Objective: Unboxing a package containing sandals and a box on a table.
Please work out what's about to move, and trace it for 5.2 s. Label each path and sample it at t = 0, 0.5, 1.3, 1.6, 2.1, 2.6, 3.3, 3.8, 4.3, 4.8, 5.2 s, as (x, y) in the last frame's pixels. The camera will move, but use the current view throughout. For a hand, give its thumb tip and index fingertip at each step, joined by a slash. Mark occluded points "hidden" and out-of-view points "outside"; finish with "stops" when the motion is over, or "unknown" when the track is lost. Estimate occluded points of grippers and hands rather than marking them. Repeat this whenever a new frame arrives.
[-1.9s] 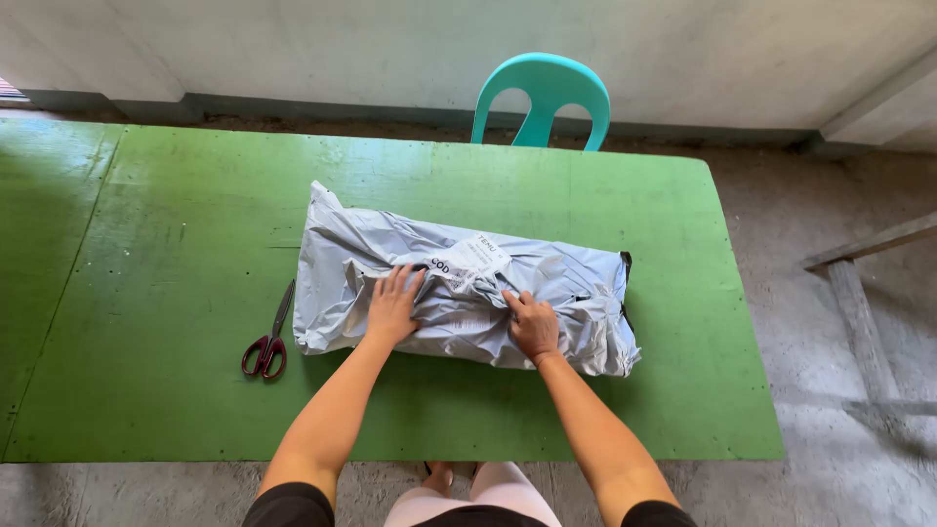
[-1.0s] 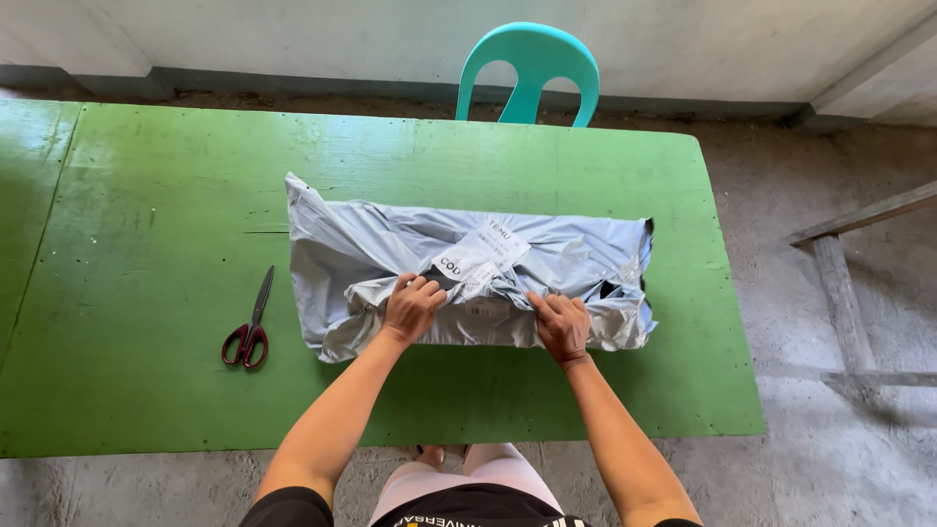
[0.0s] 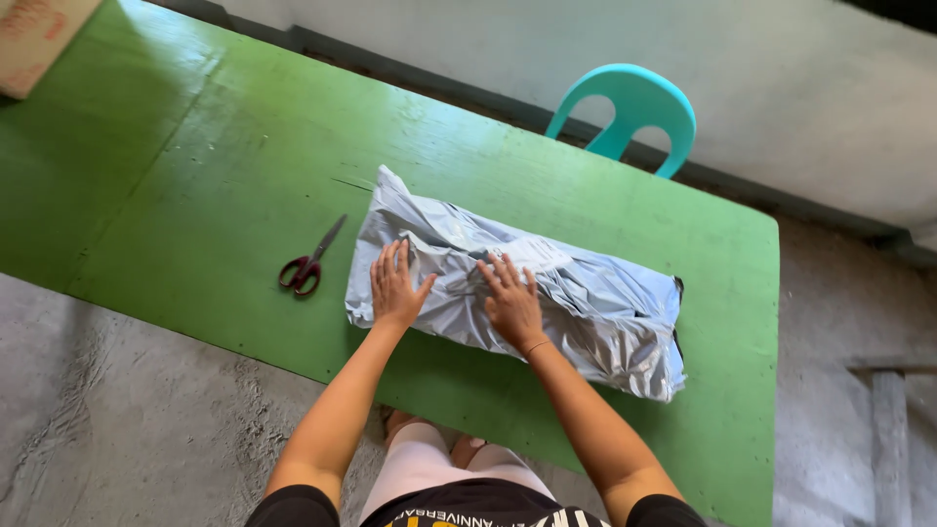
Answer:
grey plastic mailer package: (512, 293) (496, 294) (496, 294) (496, 294) (496, 294) (496, 294) (494, 277) (521, 251) (513, 239) (522, 248) (517, 248)
scissors with dark red handles: (312, 261) (312, 261) (328, 263) (326, 247) (437, 237) (491, 313) (546, 333) (576, 236) (561, 221) (502, 317) (492, 351)
left hand: (434, 277)/(401, 241) (331, 262)/(315, 228) (297, 285)/(289, 251) (305, 259)/(296, 245) (396, 244)/(399, 223) (446, 301)/(473, 292) (473, 260)/(483, 217) (474, 268)/(459, 225) (478, 268)/(454, 228) (479, 299)/(482, 265) (478, 287)/(473, 286)
right hand: (493, 300)/(481, 262) (368, 281)/(347, 241) (284, 260)/(266, 219) (295, 251)/(297, 223) (398, 244)/(407, 249) (465, 300)/(472, 289) (525, 308)/(533, 321) (571, 238)/(581, 230) (551, 217)/(553, 218) (480, 322)/(484, 329) (486, 357)/(478, 372)

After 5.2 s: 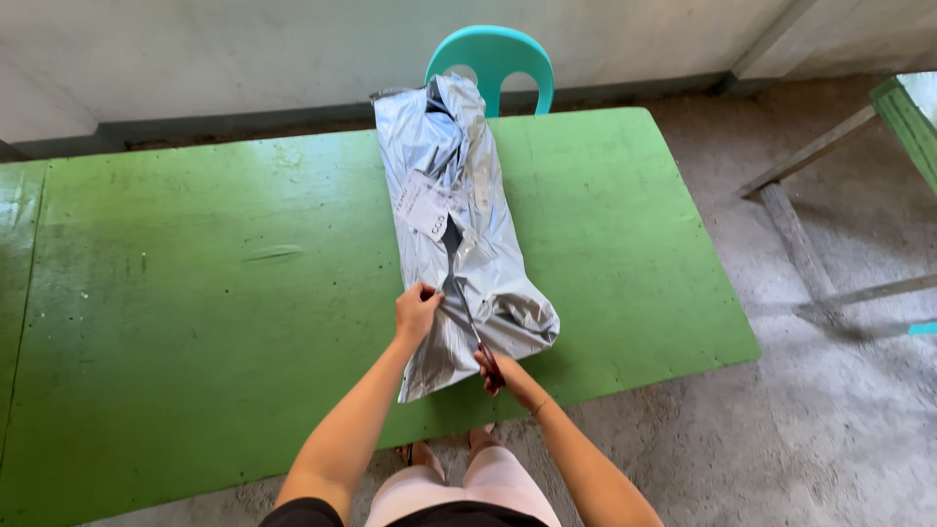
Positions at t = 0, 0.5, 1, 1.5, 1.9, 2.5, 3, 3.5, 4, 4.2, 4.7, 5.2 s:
grey plastic mailer package: (457, 242) (456, 244) (459, 245) (457, 232) (463, 232) (463, 231) (475, 241) (489, 238) (487, 244) (489, 248) (498, 246) (501, 225)
scissors with dark red handles: (479, 341) (461, 318) (462, 285) (460, 256) (455, 245) (490, 209) (505, 186) (501, 182) (457, 175) (450, 171) (447, 176) (443, 174)
left hand: (441, 294)/(435, 295) (443, 298)/(434, 299) (442, 298)/(431, 299) (453, 234)/(436, 221) (444, 232)/(436, 228) (434, 237)/(427, 235) (471, 196)/(465, 154) (446, 190)/(459, 176) (430, 187)/(426, 175) (428, 180)/(420, 158) (420, 176)/(423, 173) (424, 175)/(426, 173)
right hand: (480, 352)/(480, 368) (460, 319)/(457, 347) (458, 284)/(459, 316) (458, 259)/(460, 287) (452, 249)/(452, 273) (482, 211)/(474, 231) (502, 194)/(499, 198) (495, 181)/(501, 185) (452, 169)/(461, 204) (438, 161)/(451, 195) (445, 175)/(447, 202) (436, 172)/(442, 198)

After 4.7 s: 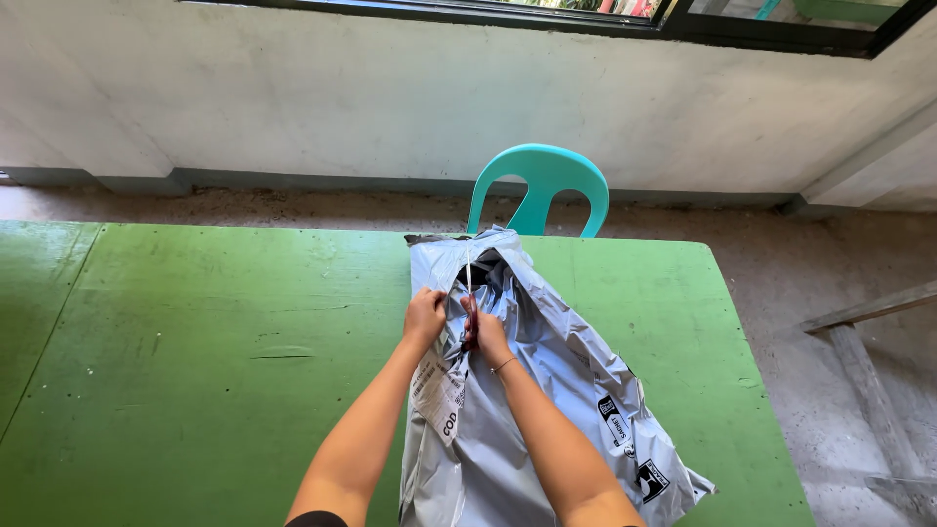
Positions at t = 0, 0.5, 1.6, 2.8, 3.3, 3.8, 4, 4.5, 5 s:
grey plastic mailer package: (515, 392) (522, 367) (515, 385) (522, 397) (520, 422) (506, 436) (517, 438) (519, 387) (523, 402)
scissors with dark red handles: (470, 300) (466, 296) (471, 274) (584, 298) (601, 318) (549, 433) (544, 473) (647, 376) (608, 445)
left hand: (441, 298)/(445, 294) (444, 299)/(447, 296) (435, 296)/(436, 291) (480, 322)/(476, 277) (457, 375)/(461, 369) (477, 338)/(460, 336) (500, 336)/(498, 317) (480, 416)/(464, 400) (460, 434)/(491, 390)
right hand: (467, 301)/(467, 328) (458, 294)/(462, 321) (467, 264)/(469, 297) (563, 311)/(565, 310) (591, 336)/(605, 334) (529, 457)/(554, 452) (541, 486)/(560, 474) (645, 384)/(655, 372) (589, 458)/(596, 445)

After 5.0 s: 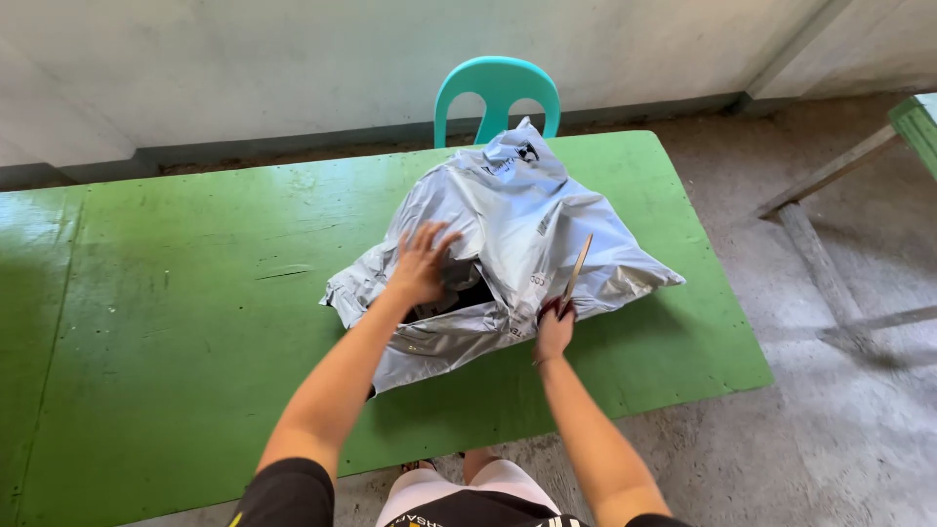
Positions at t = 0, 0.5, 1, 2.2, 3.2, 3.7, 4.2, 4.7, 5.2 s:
grey plastic mailer package: (490, 256) (470, 247) (445, 234) (459, 236) (376, 260) (379, 267) (391, 257) (400, 253) (404, 253)
scissors with dark red handles: (568, 290) (560, 256) (512, 265) (480, 297) (529, 260) (534, 317) (513, 307) (530, 281) (527, 279)
left hand: (436, 280)/(458, 237) (391, 295)/(392, 269) (389, 270)/(381, 253) (435, 377)/(417, 368) (523, 324)/(521, 327) (485, 237)/(490, 245) (502, 243)/(504, 258) (505, 258)/(506, 271) (509, 255)/(508, 270)
right hand: (552, 302)/(558, 293) (546, 263)/(549, 260) (502, 259)/(503, 264) (485, 307)/(489, 294) (518, 268)/(528, 259) (525, 327)/(516, 346) (522, 298)/(486, 329) (546, 276)/(511, 284) (541, 270)/(512, 267)

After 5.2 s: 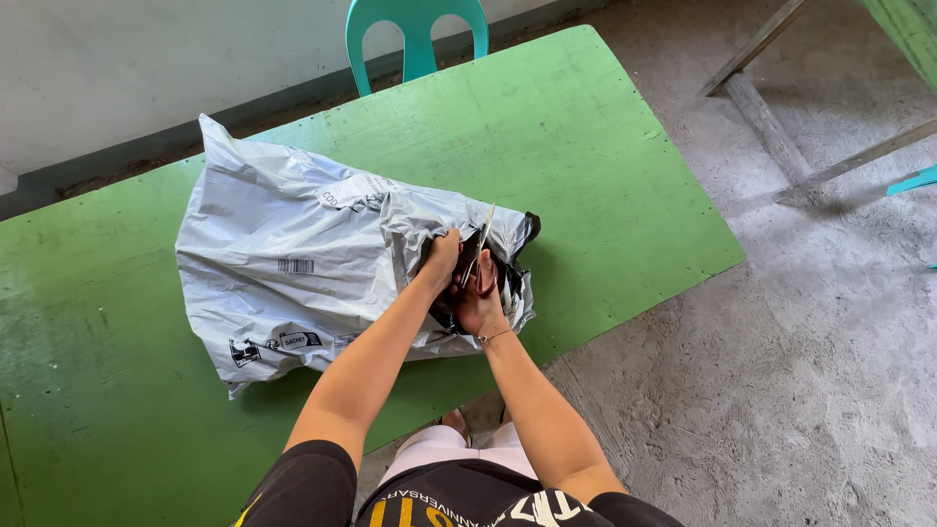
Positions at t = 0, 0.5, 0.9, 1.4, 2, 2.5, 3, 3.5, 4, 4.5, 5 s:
grey plastic mailer package: (340, 263) (334, 262) (328, 261) (321, 264) (322, 267) (322, 265) (323, 269) (329, 262) (318, 249) (272, 243) (263, 240)
scissors with dark red handles: (476, 261) (502, 287) (504, 289) (493, 277) (483, 282) (491, 248) (495, 246) (544, 251) (464, 269) (432, 221) (422, 232)
left hand: (457, 233)/(460, 249) (502, 233)/(500, 236) (488, 234)/(489, 234) (481, 231)/(480, 240) (482, 199)/(478, 207) (479, 203)/(475, 211) (481, 197)/(479, 206) (500, 156)/(492, 147) (452, 326)/(428, 313) (366, 296)/(354, 280) (388, 297)/(381, 282)
right hand: (487, 249)/(458, 251) (512, 286)/(479, 303) (522, 289)/(484, 307) (509, 280)/(476, 300) (500, 284)/(461, 306) (514, 248)/(472, 263) (514, 250)/(481, 255) (555, 248)/(530, 264) (467, 292)/(464, 277) (436, 269)/(435, 251) (428, 277)/(424, 252)

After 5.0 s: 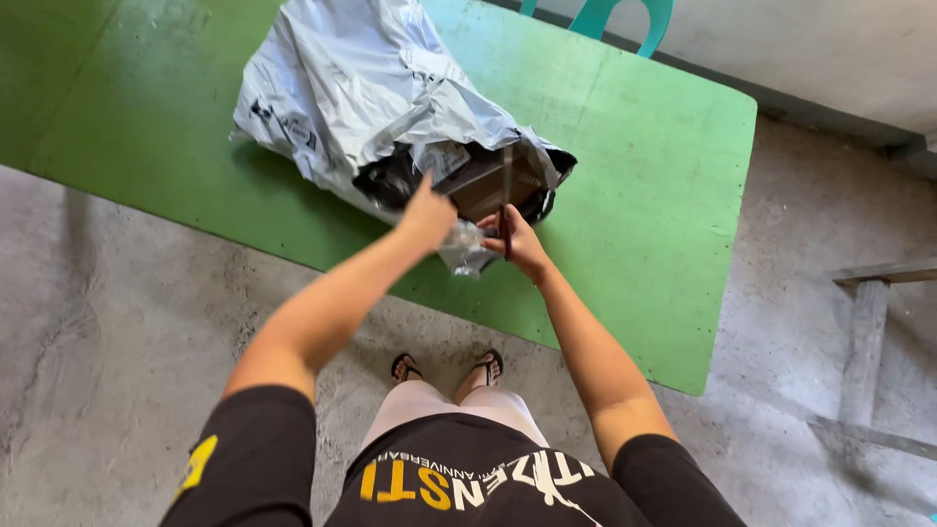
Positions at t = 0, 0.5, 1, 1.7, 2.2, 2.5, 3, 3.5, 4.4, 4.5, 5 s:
grey plastic mailer package: (388, 117) (404, 120) (389, 117) (380, 115) (374, 117) (374, 113) (368, 120) (373, 116) (390, 122) stops
scissors with dark red handles: (507, 205) (535, 194) (547, 201) (517, 211) (507, 212) (517, 215) (520, 222) (517, 216) (515, 237) (524, 239) (545, 225)
left hand: (440, 235)/(445, 221) (467, 211)/(470, 192) (458, 222)/(463, 218) (474, 223)/(470, 218) (472, 223)/(465, 219) (472, 227)/(468, 221) (469, 230)/(466, 227) (474, 232)/(468, 230) (452, 234)/(448, 230) (438, 241)/(430, 237) (406, 268)/(395, 259)
right hand: (482, 243)/(495, 223) (518, 215)/(532, 197) (573, 229)/(559, 177) (541, 232)/(526, 188) (545, 234)/(520, 192) (557, 241)/(537, 192) (556, 251)/(544, 203) (547, 225)/(540, 205) (537, 247)/(538, 229) (541, 256)/(531, 236) (557, 256)/(557, 231)

